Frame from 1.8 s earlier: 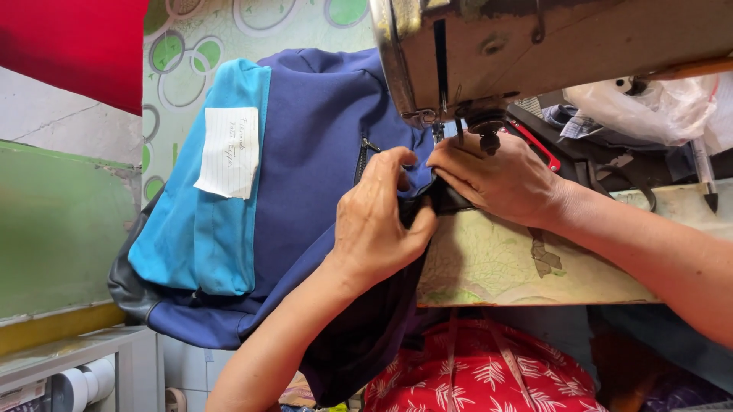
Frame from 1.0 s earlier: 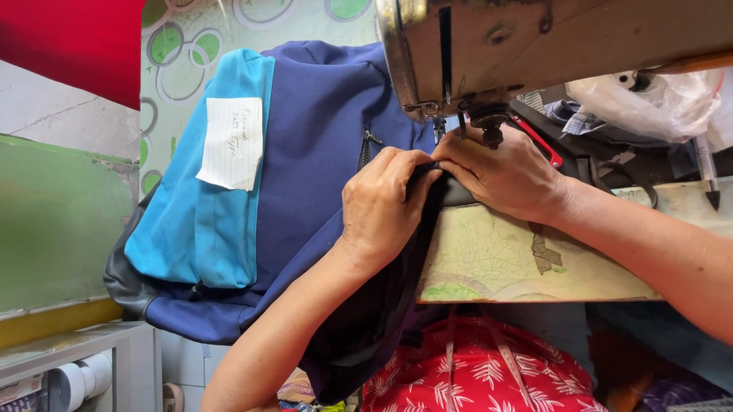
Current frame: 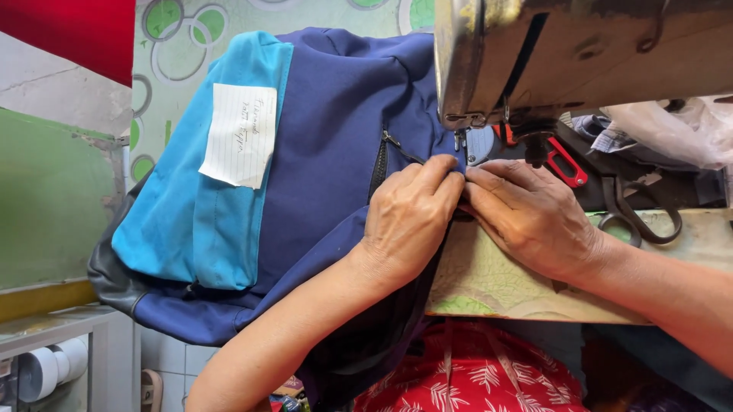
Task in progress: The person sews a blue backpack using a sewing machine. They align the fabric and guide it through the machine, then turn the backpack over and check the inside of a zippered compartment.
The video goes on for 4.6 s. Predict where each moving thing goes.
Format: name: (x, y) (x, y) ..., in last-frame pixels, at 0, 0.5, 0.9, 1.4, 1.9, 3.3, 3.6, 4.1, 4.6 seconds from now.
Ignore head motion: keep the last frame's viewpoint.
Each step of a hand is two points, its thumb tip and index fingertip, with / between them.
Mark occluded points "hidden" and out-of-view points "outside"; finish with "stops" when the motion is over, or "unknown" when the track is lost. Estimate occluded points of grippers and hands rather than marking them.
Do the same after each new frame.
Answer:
blue and turquoise backpack: (298, 183) (298, 181) (296, 178) (294, 177) (292, 177) (290, 169) stops
left hand: (454, 181)/(454, 183) (453, 179)/(453, 183) (454, 182)/(453, 187) (457, 187)/(454, 196) (455, 188)/(452, 192) (442, 169)/(440, 183) (459, 170)/(450, 180) (432, 166)/(435, 178) (454, 171)/(449, 190)
right hand: (467, 198)/(465, 192) (471, 195)/(467, 190) (470, 194)/(470, 191) (470, 193)/(467, 187) (467, 194)/(465, 183) (467, 206)/(460, 198) (470, 191)/(472, 184) (495, 185)/(471, 178) (497, 190)/(469, 176)

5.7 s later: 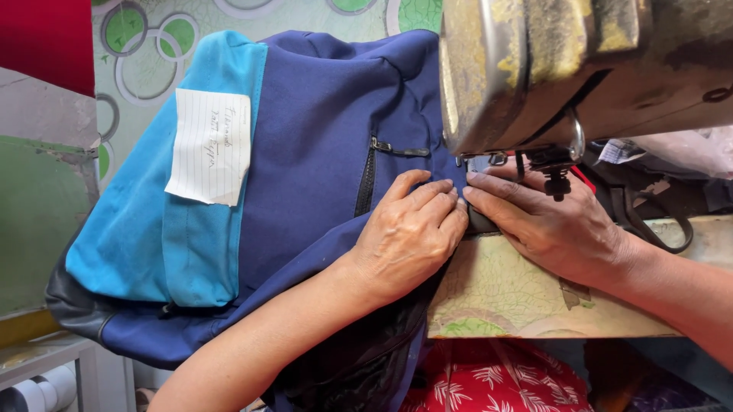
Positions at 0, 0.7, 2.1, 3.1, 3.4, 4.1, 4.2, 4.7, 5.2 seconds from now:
blue and turquoise backpack: (275, 192) (274, 191) (263, 298) (257, 342) (254, 360) (266, 342) (266, 339) (278, 323) (281, 314)
left hand: (459, 204)/(455, 217) (457, 195)/(452, 210) (209, 403)/(200, 411) outside outside outside outside outside outside
right hand: (507, 199)/(472, 192) (492, 194)/(468, 180) (360, 308)/(327, 299) outside outside outside outside (399, 281)/(406, 273) (435, 236)/(409, 241)

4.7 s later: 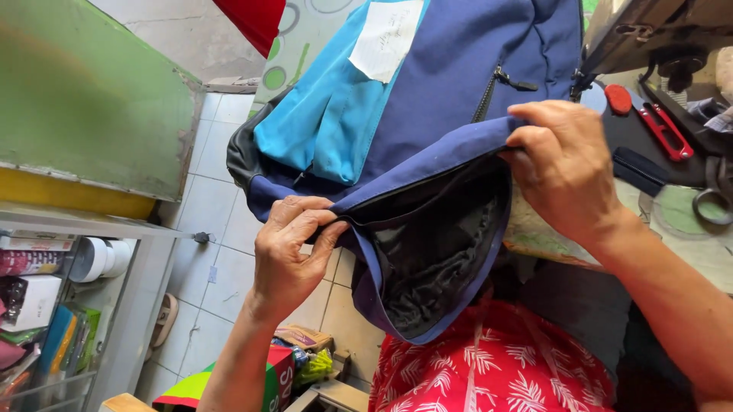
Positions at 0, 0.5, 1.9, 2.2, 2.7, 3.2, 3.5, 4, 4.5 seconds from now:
blue and turquoise backpack: (407, 143) (405, 146) (434, 133) (441, 131) (437, 130) (439, 125) (449, 118) (437, 120) (429, 120)
left hand: (345, 220)/(334, 221) (347, 226)/(336, 225) (552, 209)/(542, 211) (548, 189)/(546, 196) (555, 194)/(549, 196) (551, 189)/(552, 182) (536, 152)/(556, 135) (538, 123)/(558, 117) (536, 141)/(544, 141)
right hand: (507, 143)/(514, 139) (541, 129)/(519, 125) (560, 215)/(556, 208) (567, 219)/(557, 213) (610, 146)/(584, 124) (584, 129)/(559, 125) (566, 130)/(566, 126) (561, 131)/(553, 125) (563, 129)/(554, 129)

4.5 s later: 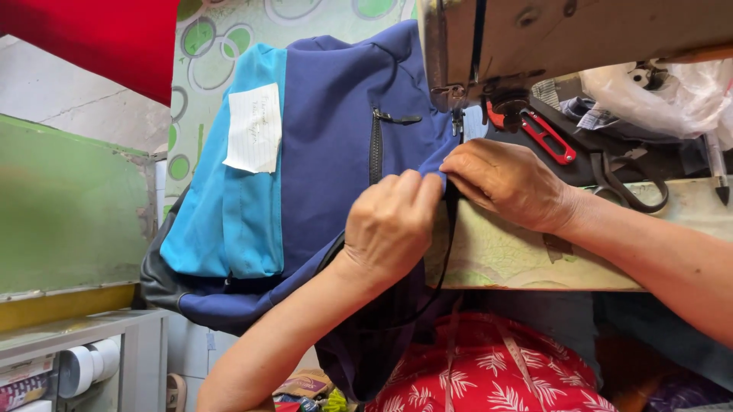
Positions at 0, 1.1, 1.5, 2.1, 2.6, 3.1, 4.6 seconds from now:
blue and turquoise backpack: (314, 197) (315, 193) (315, 193) (316, 190) (315, 189) (312, 184) (313, 171)
left hand: (421, 190)/(429, 189) (425, 169)/(433, 165) (437, 166)/(431, 158) (433, 162)/(431, 157) (435, 169)/(439, 170) (432, 162)/(436, 170) (454, 159)/(449, 175)
right hand: (446, 169)/(440, 169) (450, 154)/(443, 155) (448, 155)/(450, 153) (461, 142)/(450, 145) (455, 152)/(461, 156) (488, 165)/(461, 160) (514, 156)/(468, 155)

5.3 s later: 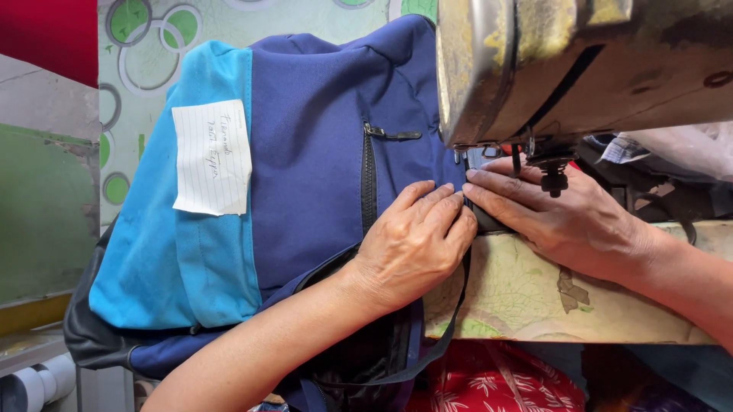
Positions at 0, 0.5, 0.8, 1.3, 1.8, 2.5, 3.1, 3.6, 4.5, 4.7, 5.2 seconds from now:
blue and turquoise backpack: (286, 214) (289, 209) (288, 205) (288, 202) stops
left hand: (465, 213)/(465, 219) (466, 204)/(461, 218) (461, 197)/(460, 211) (452, 182)/(445, 215) (455, 186)/(451, 212) (457, 187)/(451, 212) (452, 172)/(447, 203) (443, 199)/(444, 204) (429, 212)/(431, 196) (428, 212)/(432, 200) (434, 207)/(435, 193)
right hand: (525, 198)/(471, 187) (527, 200)/(471, 186) (522, 201)/(468, 179) (537, 192)/(469, 170) (516, 183)/(471, 173) (496, 197)/(470, 186) (523, 196)/(469, 170) (494, 189)/(463, 179) (468, 193)/(455, 193) stops

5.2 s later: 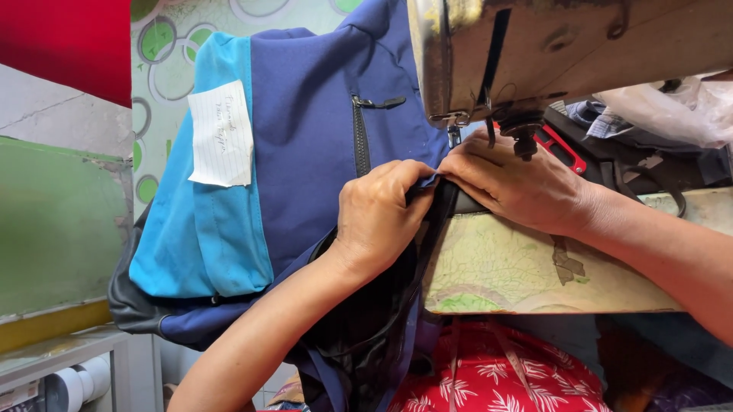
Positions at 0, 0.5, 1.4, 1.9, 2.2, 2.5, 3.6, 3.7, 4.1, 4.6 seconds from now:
left hand: (429, 189)/(429, 176) (438, 180)/(436, 174) (438, 186)/(432, 180) (441, 184)/(443, 196) (448, 179)/(448, 189) (449, 183)/(453, 190) (451, 169)/(451, 181) (449, 165)/(452, 178) (439, 174)/(435, 177) (442, 171)/(435, 178)
right hand: (453, 172)/(448, 172) (452, 168)/(448, 170) (490, 187)/(462, 176) (490, 186)/(465, 181) (484, 191)/(464, 182) (478, 191)/(466, 181) (482, 177)/(462, 167) (487, 177)/(464, 162) (498, 164)/(476, 149) (489, 188)/(456, 177)

